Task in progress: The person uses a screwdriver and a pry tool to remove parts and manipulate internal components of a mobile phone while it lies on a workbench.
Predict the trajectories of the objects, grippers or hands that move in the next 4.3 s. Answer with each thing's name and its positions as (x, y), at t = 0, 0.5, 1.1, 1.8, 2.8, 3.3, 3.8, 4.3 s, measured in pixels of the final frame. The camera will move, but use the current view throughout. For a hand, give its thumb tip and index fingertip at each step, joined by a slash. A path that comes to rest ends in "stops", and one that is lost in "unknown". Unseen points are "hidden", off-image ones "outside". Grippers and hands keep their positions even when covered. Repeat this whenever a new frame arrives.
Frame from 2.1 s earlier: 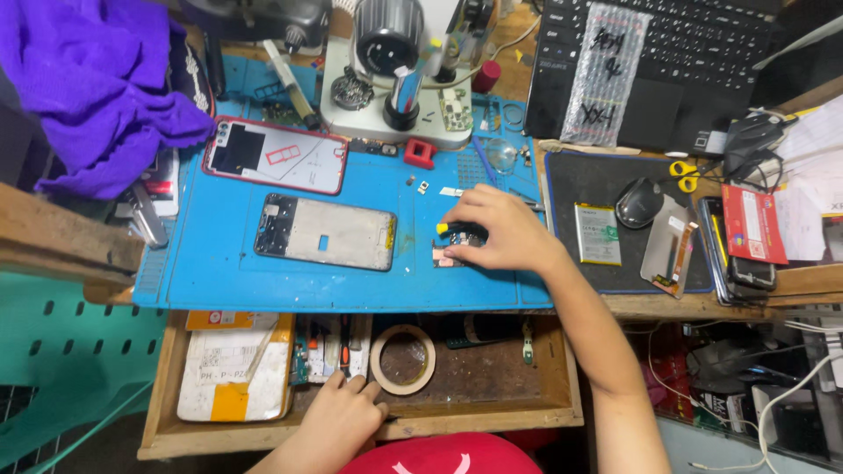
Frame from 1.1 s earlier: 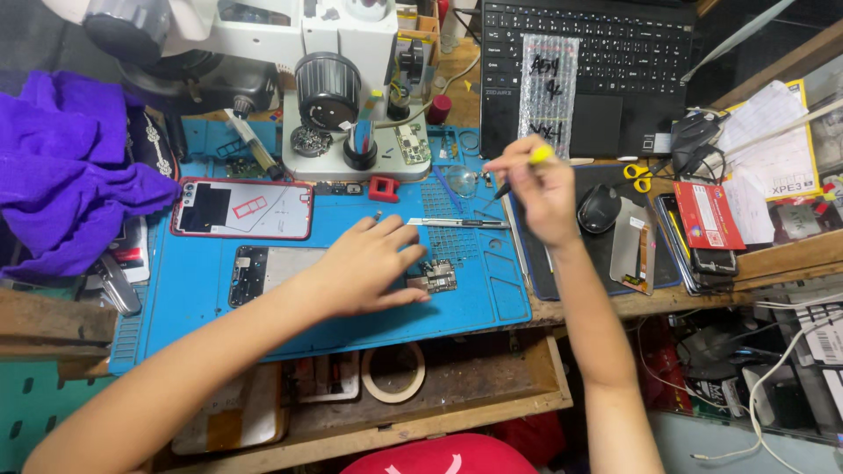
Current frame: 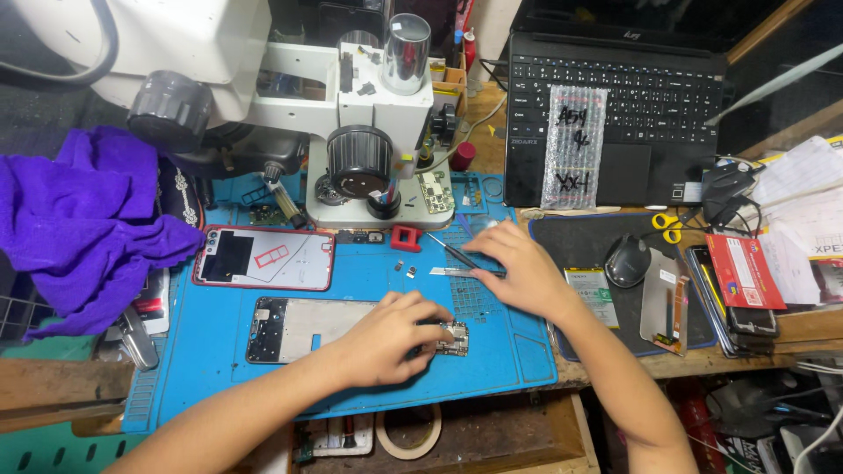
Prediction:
phone chassis with orange flex cable: (314, 330) (314, 330) (314, 330) (314, 330) (352, 319) (411, 313) (428, 328) (428, 303)
phone motherboard with copper patch: (447, 340) (444, 339) (444, 340) (446, 321) (459, 256) (464, 262) stops
slim metal pry blade: (464, 273) (472, 275) (482, 259) (493, 294) (483, 272) (486, 271) (493, 311) (498, 299)
left hand: (425, 358)/(450, 343) (425, 356)/(446, 313) (423, 352)/(444, 314) (425, 329)/(428, 297) (355, 332)/(357, 307) (414, 355)/(412, 345) (420, 363)/(430, 358) (371, 264)/(417, 235)
right hand: (475, 277)/(468, 249) (472, 284)/(476, 271) (480, 266)/(475, 251) (469, 322)/(472, 315) (474, 284)/(476, 268) (478, 285)/(484, 269) (469, 340)/(469, 331) (471, 316)/(468, 311)

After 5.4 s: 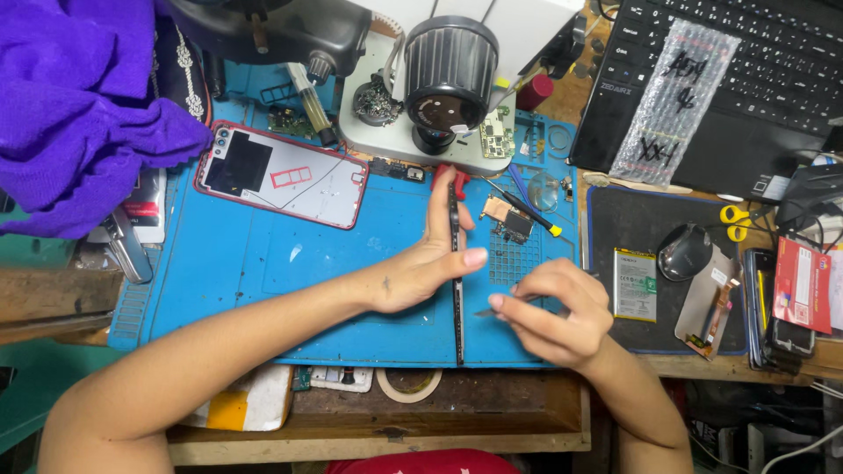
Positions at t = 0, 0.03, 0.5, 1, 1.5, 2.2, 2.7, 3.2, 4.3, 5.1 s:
left hand: (477, 252)/(445, 169) (478, 255)/(445, 168) (483, 263)/(440, 165) (484, 265)/(440, 167) (486, 281)/(463, 178) (481, 269)/(460, 178) (478, 272)/(457, 178) (474, 279)/(450, 174) (471, 273)/(449, 171) (471, 272)/(449, 168)
right hand: (500, 304)/(499, 292) (502, 306)/(496, 295) (503, 310)/(484, 305) (499, 299)/(484, 306) (511, 297)/(491, 301) (509, 306)/(490, 303) (506, 304)/(489, 298) (505, 301)/(484, 298) (492, 305)/(473, 304) (494, 312)/(479, 312)

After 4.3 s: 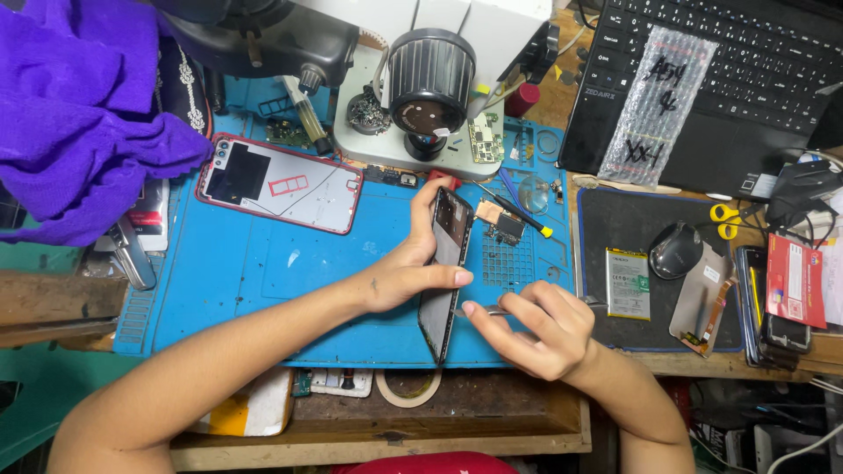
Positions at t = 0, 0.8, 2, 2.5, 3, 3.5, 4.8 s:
phone chassis with orange flex cable: (445, 274) (445, 272) (440, 268) (436, 263) (437, 264) (433, 256) (427, 248)
left hand: (466, 276)/(443, 179) (466, 275)/(443, 175) (462, 263)/(438, 173) (453, 248)/(434, 171) (457, 253)/(435, 170) (451, 243)/(421, 161) (442, 237)/(420, 152)
right hand: (487, 306)/(468, 305) (489, 313)/(474, 312) (494, 311)/(476, 300) (483, 314)/(469, 311) (485, 315)/(473, 318) (488, 314)/(466, 316) (474, 324)/(456, 324)

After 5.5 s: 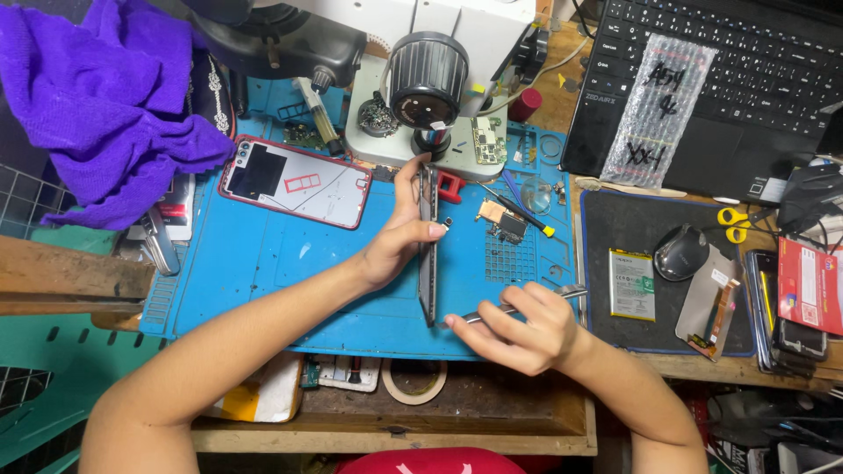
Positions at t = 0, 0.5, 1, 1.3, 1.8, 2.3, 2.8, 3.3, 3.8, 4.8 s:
phone chassis with orange flex cable: (428, 245) (454, 267) (459, 273) (459, 273) (459, 271) (460, 272) (461, 273) (461, 274) (460, 271) (454, 290)
slim metal pry blade: (514, 307) (552, 290) (552, 297) (549, 303) (548, 298) (557, 300) (549, 305) (548, 305) (546, 302) (536, 275)
left hand: (435, 232)/(429, 152) (462, 305)/(479, 183) (468, 315)/(483, 197) (467, 315)/(482, 196) (467, 313)/(481, 197) (469, 313)/(484, 195) (470, 312)/(485, 197) (471, 314)/(486, 197) (470, 311)/(485, 193) (456, 252)/(504, 233)
right hand: (471, 317)/(453, 318) (539, 296)/(524, 287) (520, 287)/(506, 293) (507, 294)/(493, 303) (515, 286)/(500, 293) (523, 286)/(503, 293) (516, 291)/(497, 298) (515, 294)/(495, 302) (519, 288)/(497, 295) (520, 274)/(508, 255)

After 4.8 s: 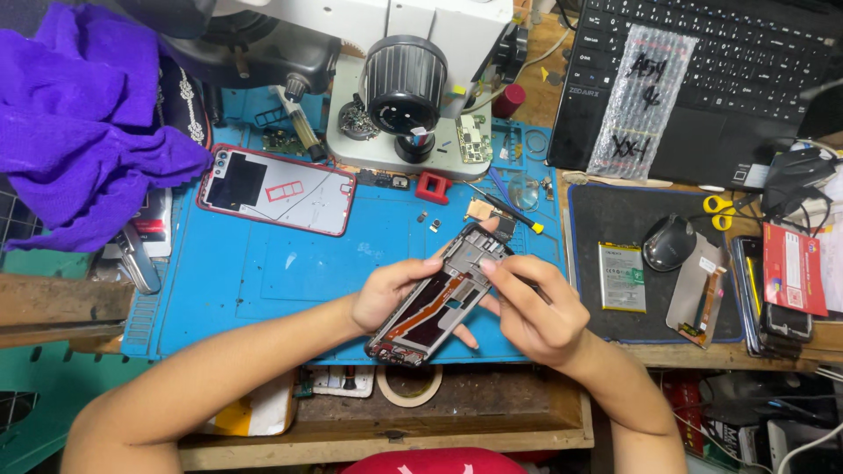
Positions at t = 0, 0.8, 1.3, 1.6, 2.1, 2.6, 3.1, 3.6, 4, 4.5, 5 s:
phone chassis with orange flex cable: (440, 296) (439, 300) (440, 282) (443, 278) (451, 282) (451, 282) (449, 282) (438, 279) (433, 289) stops
slim metal pry blade: (520, 279) (520, 286) (532, 284) (504, 291) (501, 279) (499, 283) (502, 273) (473, 287) (480, 295) (478, 293) (488, 291)
left hand: (441, 259)/(489, 237) (442, 258)/(487, 239) (419, 225)/(464, 195) (428, 229)/(465, 201) (432, 231)/(468, 203) (434, 232)/(470, 208) (432, 233)/(464, 204) (428, 227)/(432, 223) (430, 241)/(403, 236) (417, 257)/(424, 224) (420, 262)/(436, 234)
right hand: (505, 279)/(491, 261) (502, 286)/(484, 268) (502, 280)/(490, 266) (488, 298)/(462, 278) (468, 281)/(452, 260) (466, 284)/(450, 265) (474, 276)/(462, 257) (450, 290)/(437, 252) (440, 314)/(415, 273) (445, 312)/(417, 270) (449, 311)/(415, 284)

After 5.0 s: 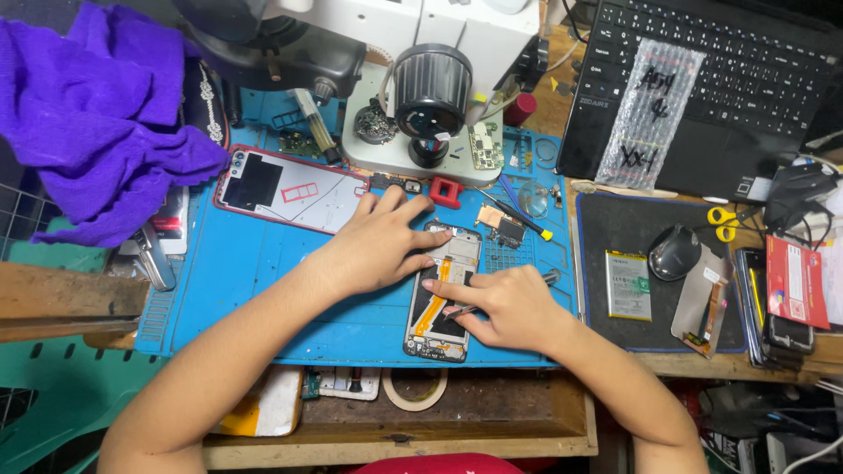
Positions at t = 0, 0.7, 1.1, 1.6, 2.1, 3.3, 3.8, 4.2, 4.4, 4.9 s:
slim metal pry blade: (497, 295) (498, 277) (492, 288) (495, 288) (495, 293) (488, 297) stops
left hand: (429, 265)/(445, 238) (418, 253)/(447, 237) (421, 252)/(444, 231) (421, 252)/(431, 222) stops
right hand: (457, 314)/(424, 287) (464, 278)/(455, 265) (457, 304)/(437, 286) (462, 302)/(440, 285) (460, 302)/(440, 286) (455, 301)/(436, 290) (456, 300)/(435, 288) (453, 302)/(435, 291) (451, 307)/(434, 297) (449, 304)/(431, 291)

